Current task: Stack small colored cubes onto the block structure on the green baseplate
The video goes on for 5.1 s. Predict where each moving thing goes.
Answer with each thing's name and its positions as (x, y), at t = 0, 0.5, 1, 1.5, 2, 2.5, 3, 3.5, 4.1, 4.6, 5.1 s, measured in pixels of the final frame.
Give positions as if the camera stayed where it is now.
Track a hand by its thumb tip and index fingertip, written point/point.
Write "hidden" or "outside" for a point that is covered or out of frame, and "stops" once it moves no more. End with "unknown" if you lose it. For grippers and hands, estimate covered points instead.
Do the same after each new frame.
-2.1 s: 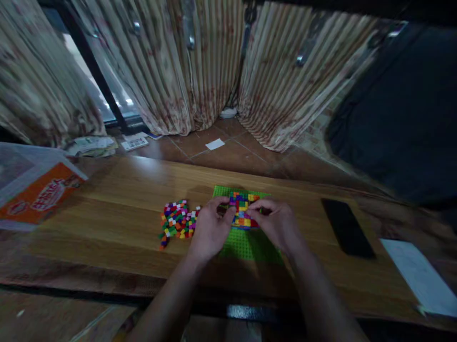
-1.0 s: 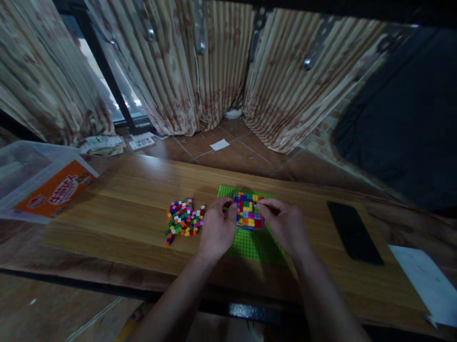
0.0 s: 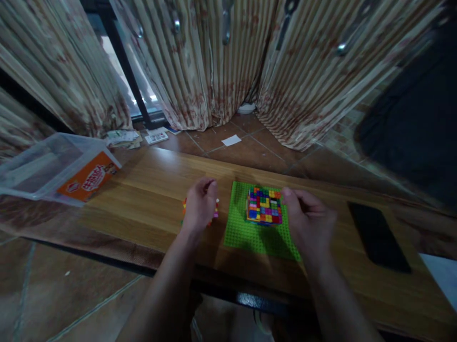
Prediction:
small pink cube: hidden hidden hidden hidden hidden hidden hidden hidden (228, 195) (250, 201) (283, 195)
left hand: (216, 183)/(218, 183) (183, 178)/(185, 177) (187, 185)/(190, 183) (204, 209)/(212, 208) (205, 202)/(209, 209) (211, 195)/(211, 199) (212, 194)/(213, 199) (213, 194)/(215, 199) (228, 199)/(232, 202) (254, 205)/(250, 196) (243, 192)/(238, 192)
right hand: (285, 191)/(278, 199) (223, 221)/(217, 220) (219, 215)/(216, 218) (224, 218)/(218, 223) (292, 194)/(290, 192) (275, 196)/(271, 196) (275, 196)/(270, 197) (274, 194)/(273, 197) (273, 193)/(273, 196) (254, 205)/(245, 200) (283, 196)/(280, 196)

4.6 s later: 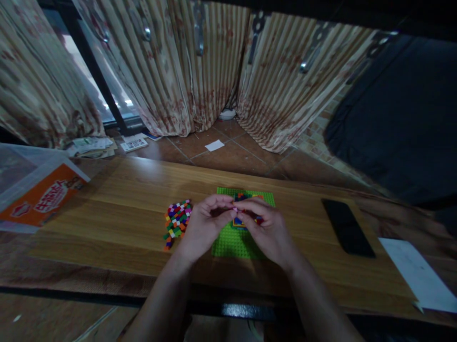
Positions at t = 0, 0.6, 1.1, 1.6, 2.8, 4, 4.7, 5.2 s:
small pink cube: (235, 209) (266, 199) (256, 202) (260, 200) hidden hidden hidden hidden
left hand: (239, 213)/(235, 204) (227, 200)/(222, 200) (224, 204)/(222, 202) unknown
right hand: (239, 213)/(230, 208) (266, 200)/(263, 200) (259, 202)/(254, 203) (262, 200)/(259, 201) (260, 198)/(259, 202) (267, 193)/(266, 197) (237, 209)/(234, 209) (241, 210)/(240, 213)

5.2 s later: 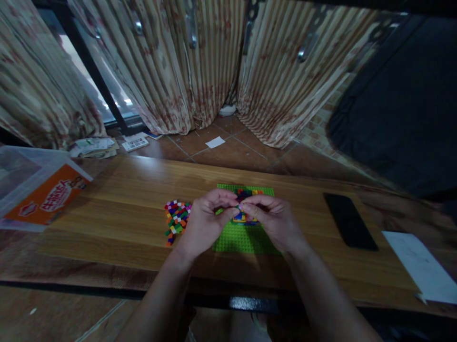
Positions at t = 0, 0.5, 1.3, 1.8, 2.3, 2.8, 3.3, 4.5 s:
small pale pink cube: (240, 206) (257, 196) (253, 199) (256, 199) (253, 201) (254, 199) (253, 200) hidden
left hand: (242, 210)/(238, 202) (235, 206)/(233, 197) (223, 205)/(222, 199) (224, 205)/(223, 200) (230, 211)/(234, 205) (232, 215)/(242, 204) (232, 213)/(241, 206) (214, 206)/(218, 195)
right hand: (240, 206)/(240, 208) (259, 194)/(256, 195) (255, 199)/(253, 200) (255, 197)/(255, 199) (255, 198)/(256, 202) (251, 196)/(257, 201) (252, 196)/(257, 202) (235, 207)/(236, 209)

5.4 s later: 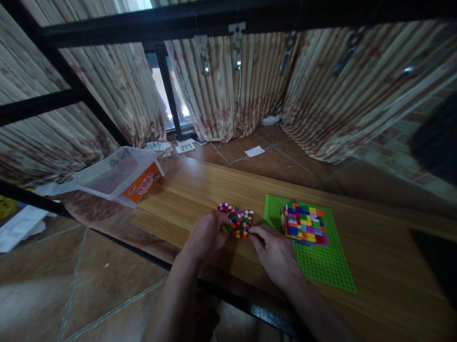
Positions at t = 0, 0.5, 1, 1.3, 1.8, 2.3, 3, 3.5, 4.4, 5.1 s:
small dark green cube: hidden hidden hidden (261, 216) (285, 220) (364, 213) (346, 213) (325, 215) (319, 215) (318, 213)
small lime green cube: hidden hidden hidden (256, 213) (281, 218) (282, 212) (287, 217) (284, 216) (283, 215) (288, 219)
left hand: (225, 233)/(229, 227) (226, 226)/(231, 221) (229, 214)/(234, 218) (262, 213)/(260, 216) (289, 216)/(280, 225) (291, 208)/(281, 216) (289, 223)/(285, 218) (287, 220)/(284, 217) (287, 220)/(285, 218) (292, 222)/(292, 221)
right hand: (254, 234)/(247, 234) (253, 233)/(246, 232) (256, 233)/(249, 234) (262, 225)/(261, 218) (283, 222)/(283, 233) (359, 215)/(358, 218) (344, 215)/(341, 207) (330, 217)/(324, 215) (322, 211)/(318, 209) (316, 209)/(318, 209)

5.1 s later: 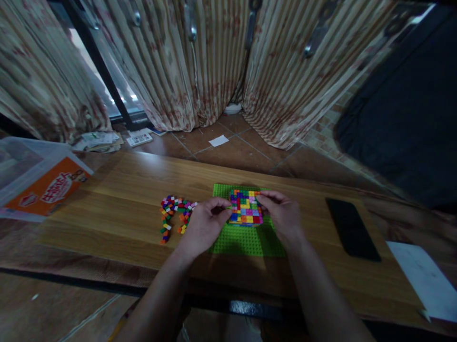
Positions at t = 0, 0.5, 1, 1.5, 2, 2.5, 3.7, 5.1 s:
small lime green cube: (231, 208) (230, 206) (234, 208) (236, 211) (256, 200) (246, 204) (231, 211) (261, 196)
small orange cube: hidden hidden hidden hidden hidden hidden (181, 205) (199, 206)
left hand: (233, 211)/(235, 210) (234, 209)/(236, 208) (236, 213)/(237, 208) (240, 216)/(240, 211) (174, 207)/(177, 207) (174, 218)/(179, 217) (180, 210)/(182, 207) (201, 210)/(202, 211)
right hand: (255, 195)/(259, 194) (273, 188)/(270, 193) (241, 213)/(235, 206) (240, 215)/(231, 212) (259, 202)/(254, 195) (248, 206)/(241, 202) (237, 214)/(228, 211) (262, 195)/(261, 193)

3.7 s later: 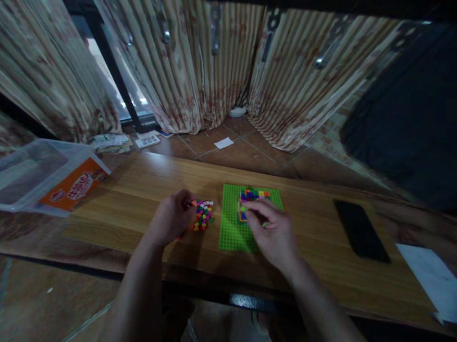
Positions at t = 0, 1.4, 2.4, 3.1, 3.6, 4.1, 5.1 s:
small lime green cube: (243, 209) (271, 196) (266, 197) hidden hidden hidden hidden
small orange cube: (194, 203) (211, 204) (217, 203) (240, 208) (260, 208) (268, 204) (268, 204)
left hand: (193, 207)/(195, 205) (213, 208)/(214, 209) (218, 207)/(221, 207) (241, 214)/(244, 211) (243, 213)/(242, 211) (235, 208)/(235, 207) (228, 206)/(230, 206)
right hand: (249, 212)/(241, 209) (272, 194)/(270, 193) (266, 193)/(267, 194) (243, 211)/(236, 203) (263, 210)/(260, 210) (269, 205)/(268, 206) (267, 202)/(270, 205)

